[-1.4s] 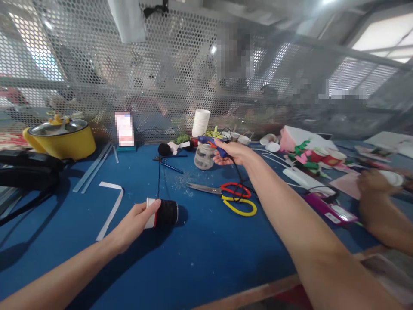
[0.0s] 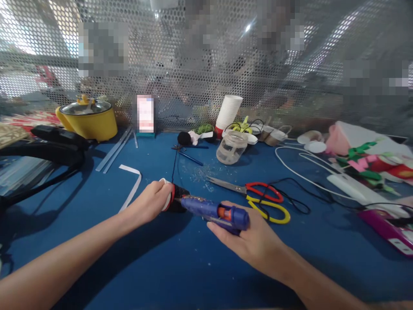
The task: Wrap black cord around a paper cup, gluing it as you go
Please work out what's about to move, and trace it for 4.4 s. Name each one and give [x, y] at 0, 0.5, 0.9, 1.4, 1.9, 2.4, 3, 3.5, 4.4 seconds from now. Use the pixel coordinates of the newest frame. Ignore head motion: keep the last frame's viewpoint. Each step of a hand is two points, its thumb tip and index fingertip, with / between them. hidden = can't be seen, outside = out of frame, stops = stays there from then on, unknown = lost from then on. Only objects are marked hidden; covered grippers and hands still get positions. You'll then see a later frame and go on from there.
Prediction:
blue hot glue gun: [216, 214] [216, 213] [212, 217] [215, 209] [213, 211] [215, 205] [217, 207] [212, 219] [218, 202]
right hand: [211, 223]/[216, 225] [211, 221]/[222, 229] [212, 222]/[221, 229] [211, 218]/[213, 219] [210, 220]/[217, 226] [210, 214]/[213, 217] [211, 217]/[219, 223] [211, 225]/[220, 233] [214, 211]/[222, 221]

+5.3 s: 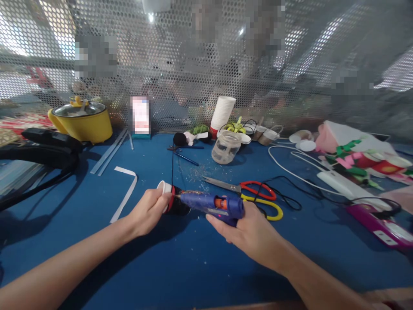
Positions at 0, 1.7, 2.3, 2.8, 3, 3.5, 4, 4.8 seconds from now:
paper cup wrapped in black cord: [175, 201] [182, 206] [186, 209] [180, 207] [179, 208] [185, 212] [188, 216] [185, 211]
blue hot glue gun: [214, 205] [244, 134] stops
black cord: [172, 171] [174, 169] [179, 172] [188, 183] [186, 184] [188, 185] [188, 188] [178, 173]
left hand: [170, 190]/[164, 208] [174, 195]/[164, 213] [180, 204]/[168, 221] [173, 189]/[172, 206] [174, 190]/[172, 206] [180, 196]/[179, 215] [183, 202]/[174, 222] [175, 194]/[173, 212]
right hand: [208, 215]/[215, 222] [167, 182]/[171, 192] [176, 176]/[175, 197] [188, 166]/[182, 174] [190, 164]/[184, 172] [190, 162]/[186, 172] [184, 167]/[183, 178] [176, 178]/[176, 187]

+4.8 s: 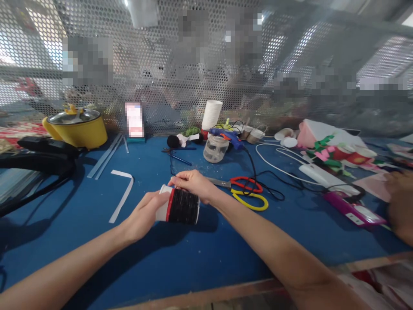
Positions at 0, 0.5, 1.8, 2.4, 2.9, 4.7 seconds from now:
paper cup wrapped in black cord: [179, 206] [178, 200] [170, 203] [169, 199] stops
blue hot glue gun: [227, 136] [227, 136] [230, 126] [205, 188] [198, 201] [197, 205]
left hand: [170, 191]/[169, 208] [170, 190]/[177, 204] [167, 188]/[169, 197] [167, 188]/[173, 191] stops
right hand: [171, 178]/[171, 186] [181, 200]/[174, 191] [225, 136]/[228, 139] [201, 202]/[203, 204] [198, 211]/[207, 215] [201, 213]/[206, 216]

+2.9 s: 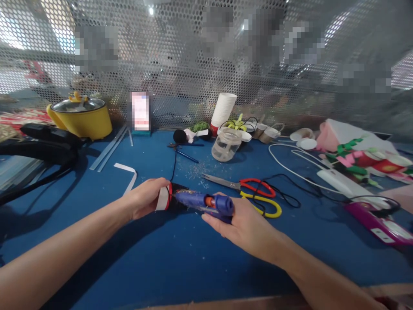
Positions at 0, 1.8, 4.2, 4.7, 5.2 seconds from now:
blue hot glue gun: [205, 203] [204, 208] [207, 212] [207, 213] [210, 202]
right hand: [204, 214]/[214, 218] [207, 216]/[213, 220] [210, 218]/[216, 224] [209, 222]/[213, 227] [210, 213]/[216, 218]

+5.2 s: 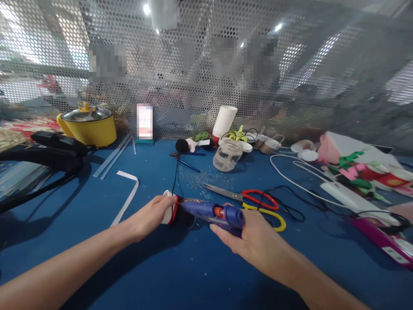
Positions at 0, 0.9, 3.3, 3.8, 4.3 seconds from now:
blue hot glue gun: [214, 214] [216, 214] [247, 147] stops
black cord: [176, 178] [176, 178] [176, 178] [186, 189] [190, 193]
left hand: [177, 194]/[181, 208] [178, 196]/[181, 213] [175, 200]/[176, 219] [181, 202]/[182, 216] [178, 200]/[180, 205]
right hand: [214, 225]/[220, 231] [214, 224]/[224, 232] [231, 138]/[228, 149] [181, 179]/[185, 186] [188, 176]/[193, 183]

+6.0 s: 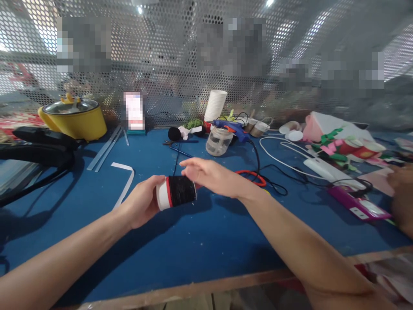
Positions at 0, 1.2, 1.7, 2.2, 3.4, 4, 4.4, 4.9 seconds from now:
blue hot glue gun: [232, 128] [232, 128] [232, 128] [233, 118] [206, 204] [207, 204] [209, 199] [211, 199]
left hand: [168, 178]/[173, 182] [182, 186]/[186, 191] [180, 184]/[179, 197] [174, 182]/[172, 198] [172, 180]/[167, 196] [172, 179]/[168, 197] [172, 181]/[168, 198] [174, 184]/[173, 202]
right hand: [183, 169]/[178, 167] [187, 199]/[178, 183] [242, 116]/[233, 124] [230, 125]/[232, 129] [208, 211]/[210, 212] [209, 213]/[211, 217] [209, 208]/[213, 211] [211, 208]/[217, 212]

